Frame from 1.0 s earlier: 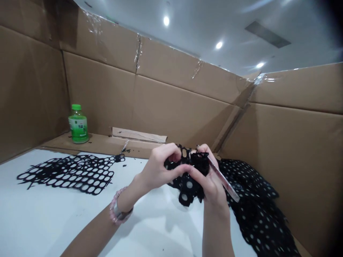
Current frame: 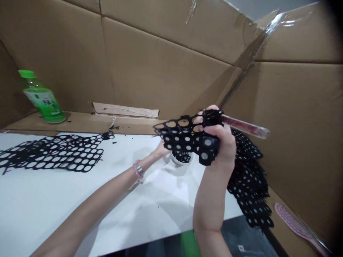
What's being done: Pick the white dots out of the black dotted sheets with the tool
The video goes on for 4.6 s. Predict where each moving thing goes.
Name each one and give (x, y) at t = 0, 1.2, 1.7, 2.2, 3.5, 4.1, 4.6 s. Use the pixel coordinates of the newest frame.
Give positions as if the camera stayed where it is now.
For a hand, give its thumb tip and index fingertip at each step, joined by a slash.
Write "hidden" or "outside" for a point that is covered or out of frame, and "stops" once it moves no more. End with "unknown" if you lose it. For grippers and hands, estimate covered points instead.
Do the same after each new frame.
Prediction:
black sheet with white dots and holes: (192, 138) (173, 135) (210, 151) (184, 135) (183, 131) (231, 136) (193, 140)
long thin red and silver picking tool: (238, 125) (205, 139) (240, 140) (224, 131) (216, 144) (291, 142) (241, 134)
left hand: (182, 132)/(183, 132) (172, 124)/(165, 121) (179, 132)/(175, 136) (173, 118)/(177, 129) (171, 121)/(180, 119) (159, 112)/(158, 111) (185, 131)/(185, 134)
right hand: (204, 128)/(212, 118) (166, 124)/(184, 119) (205, 128)/(212, 120) (187, 123)/(201, 121) (175, 124)/(195, 121) (242, 133)/(257, 130) (198, 133)/(210, 123)

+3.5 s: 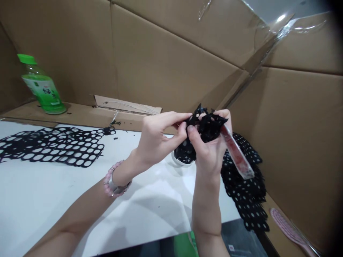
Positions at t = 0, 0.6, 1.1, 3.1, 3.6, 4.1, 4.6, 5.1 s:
black sheet with white dots and holes: (198, 134) (248, 143) (207, 144) hidden (220, 143) (160, 114) (141, 153) (138, 147)
long thin red and silver picking tool: (236, 151) (320, 156) (261, 142) hidden (271, 143) (225, 126) (182, 148) (232, 139)
left hand: (185, 123)/(196, 121) (167, 111)/(166, 109) (192, 133)/(191, 135) (177, 118)/(176, 123) unknown
right hand: (190, 126)/(212, 125) (260, 140)/(280, 139) (212, 137)/(225, 127) unknown

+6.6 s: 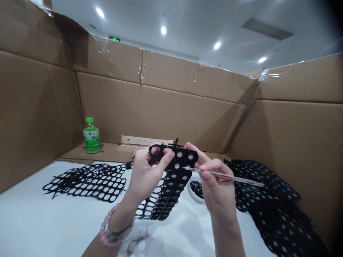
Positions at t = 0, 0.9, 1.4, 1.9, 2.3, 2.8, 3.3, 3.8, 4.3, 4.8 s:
black sheet with white dots and holes: (169, 182) (171, 184) (167, 189) (175, 196) (165, 199) (173, 186) (163, 195) (178, 191) (176, 188) (176, 188)
long thin red and silver picking tool: (225, 176) (227, 193) (224, 193) (211, 158) (205, 162) (218, 159) (194, 173) (214, 177) (215, 178) (217, 179)
left hand: (173, 152)/(170, 159) (172, 154)/(168, 164) (171, 152)/(169, 159) (177, 167)/(174, 175) (174, 155)/(168, 164) (170, 154)/(163, 163) (170, 157)/(165, 166) (169, 156)/(162, 172) stops
right hand: (197, 168)/(198, 169) (192, 169)/(193, 173) (188, 166)/(188, 171) (189, 166)/(191, 172) (190, 167)/(188, 172) (203, 152)/(203, 159) (189, 175)/(188, 178) (187, 166)/(193, 177) (188, 165)/(194, 179) (190, 164)/(195, 178)

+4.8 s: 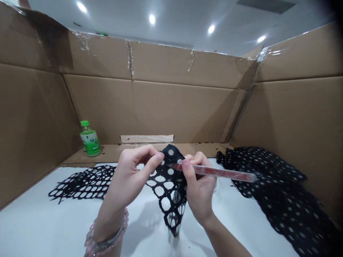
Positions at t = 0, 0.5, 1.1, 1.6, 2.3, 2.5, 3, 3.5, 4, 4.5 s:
black sheet with white dots and holes: (170, 186) (170, 175) (163, 191) (172, 192) (164, 171) (172, 191) (168, 176) (166, 176) (169, 187) (174, 181)
long thin red and silver picking tool: (214, 172) (217, 210) (213, 163) (219, 169) (210, 212) (231, 193) (224, 166) (237, 176) (234, 208) (247, 198)
left hand: (161, 154)/(156, 169) (161, 156)/(158, 171) (160, 147)/(156, 157) (164, 157)/(166, 158) (168, 162)/(171, 166) (168, 156)/(173, 157) (174, 163)/(170, 141) (171, 161)/(171, 149) (172, 160)/(163, 147) (175, 163)/(169, 161)
right hand: (184, 158)/(191, 173) (179, 165)/(183, 183) (183, 160)/(189, 171) (182, 159)/(185, 171) (177, 168)/(178, 184) (182, 162)/(186, 177) (193, 157)/(194, 170) (187, 161)/(190, 174) (182, 167)/(188, 183) (186, 167)/(194, 182)

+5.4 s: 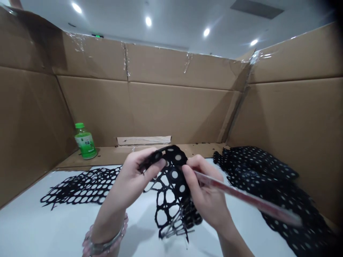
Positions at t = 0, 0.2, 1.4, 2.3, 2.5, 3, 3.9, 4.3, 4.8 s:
black sheet with white dots and holes: (171, 186) (162, 189) (169, 173) (167, 174) (165, 167) (178, 184) (169, 168) (171, 172) (168, 167)
long thin red and silver picking tool: (241, 195) (221, 170) (222, 168) (219, 211) (228, 169) (241, 175) (242, 177) (244, 180) (236, 189)
left hand: (166, 158)/(167, 161) (158, 150)/(160, 152) (175, 162)/(163, 154) (171, 162)/(166, 153) (162, 151)/(151, 141) (179, 168)/(174, 148) (168, 154)/(161, 144) (176, 164)/(167, 153) (171, 160)/(158, 139)
right hand: (183, 165)/(188, 179) (184, 164)/(186, 178) (190, 159)/(193, 175) (183, 165)/(187, 180) (188, 161)/(193, 175) (192, 166)/(200, 181) (193, 164)/(202, 178) (195, 165)/(202, 179) (183, 165)/(193, 180)

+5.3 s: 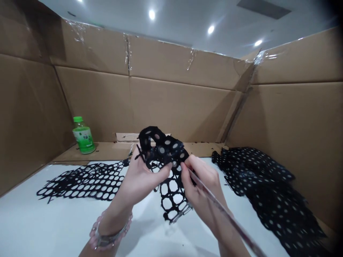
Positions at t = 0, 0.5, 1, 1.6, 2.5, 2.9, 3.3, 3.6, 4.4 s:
black sheet with white dots and holes: (168, 163) (174, 173) (171, 167) (176, 171) (173, 167) (172, 163) (173, 165) (169, 161) (177, 167)
long thin red and silver picking tool: (222, 211) (241, 178) (236, 176) (241, 181) (239, 176) (241, 179) (245, 182) (232, 212) (244, 178)
left hand: (173, 158)/(163, 146) (176, 161)/(166, 148) (177, 160)/(171, 160) (174, 158)/(163, 147) (173, 155)/(162, 142) (178, 161)/(170, 151) (176, 161)/(166, 147) (178, 165)/(166, 151) (180, 162)/(170, 145)
right hand: (186, 165)/(190, 180) (192, 161)/(198, 171) (192, 166)/(197, 179) (189, 162)/(196, 179) (192, 159)/(195, 171) (189, 165)/(198, 179) (189, 164)/(196, 179) (187, 166)/(189, 181) (193, 163)/(203, 178)

